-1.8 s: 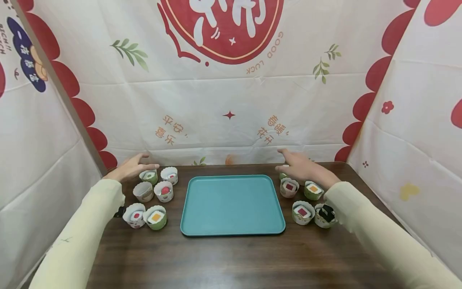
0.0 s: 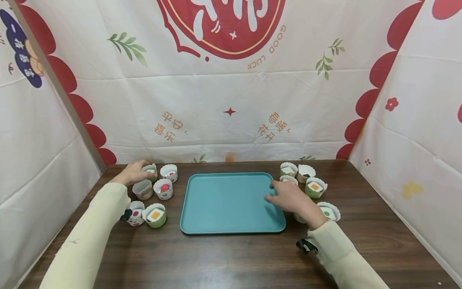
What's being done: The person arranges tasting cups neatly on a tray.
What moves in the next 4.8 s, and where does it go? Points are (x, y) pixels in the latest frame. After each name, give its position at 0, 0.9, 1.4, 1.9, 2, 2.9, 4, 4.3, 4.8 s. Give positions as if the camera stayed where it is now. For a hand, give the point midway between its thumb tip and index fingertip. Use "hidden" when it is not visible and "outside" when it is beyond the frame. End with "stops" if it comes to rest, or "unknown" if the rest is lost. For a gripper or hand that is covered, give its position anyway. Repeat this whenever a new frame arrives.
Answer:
green paper cup with green-centered sushi: (149, 173) (150, 172) (148, 167) (156, 160) (161, 160) (193, 170) (198, 177) stops
left hand: (160, 169) (160, 171) (158, 163) (167, 158) (172, 158) (204, 168) (208, 175) stops
right hand: (275, 192) (283, 196) stops

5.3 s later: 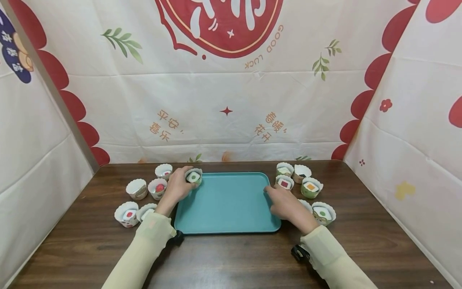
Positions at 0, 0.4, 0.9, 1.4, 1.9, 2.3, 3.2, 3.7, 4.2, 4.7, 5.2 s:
left hand: (202, 175) (201, 174) (200, 175) (199, 170) (198, 166) (197, 164) (195, 164) (203, 161) (173, 158) (155, 154) (171, 164)

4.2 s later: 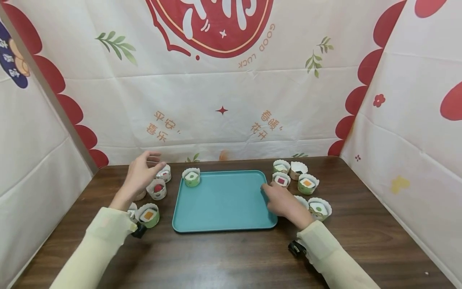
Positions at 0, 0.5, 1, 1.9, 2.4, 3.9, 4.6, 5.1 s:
white paper cup with red-centered sushi: (163, 173) (163, 173) (163, 173) (161, 170) (158, 167) (177, 160) (185, 161) (189, 163)
left hand: (169, 158) (152, 155) (169, 164) (169, 168) (168, 165) (187, 157) (196, 158) (200, 161)

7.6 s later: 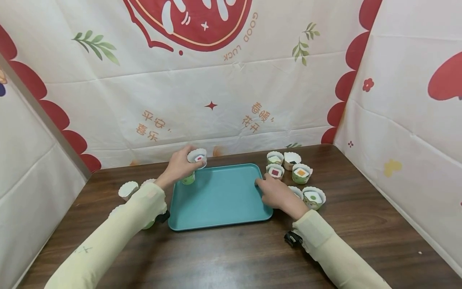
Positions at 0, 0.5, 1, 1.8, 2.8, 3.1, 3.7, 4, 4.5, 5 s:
white paper cup with red-centered sushi: (197, 158) (201, 157) (207, 156) (212, 160) (204, 170) (204, 171) stops
left hand: (209, 156) (211, 154) (218, 154) (222, 159) (215, 167) (214, 167) (214, 170) (215, 168) (211, 158) (187, 164)

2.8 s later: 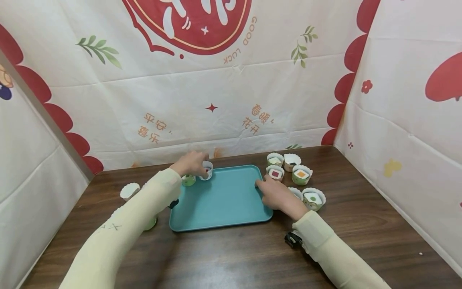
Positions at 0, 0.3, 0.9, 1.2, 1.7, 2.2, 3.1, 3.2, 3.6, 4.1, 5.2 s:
left hand: (216, 168) (215, 169) (215, 171) (216, 169) (211, 160) (188, 165) (159, 164) (159, 166) (163, 169) (171, 172) (178, 179)

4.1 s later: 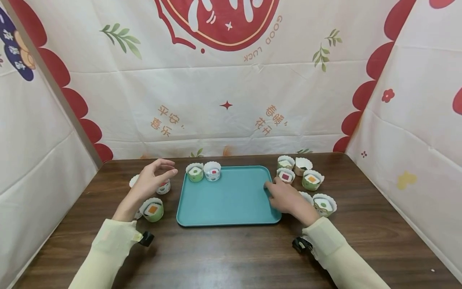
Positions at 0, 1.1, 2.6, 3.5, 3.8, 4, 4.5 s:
left hand: (183, 167) (189, 174) (176, 171) (172, 172) (172, 174) stops

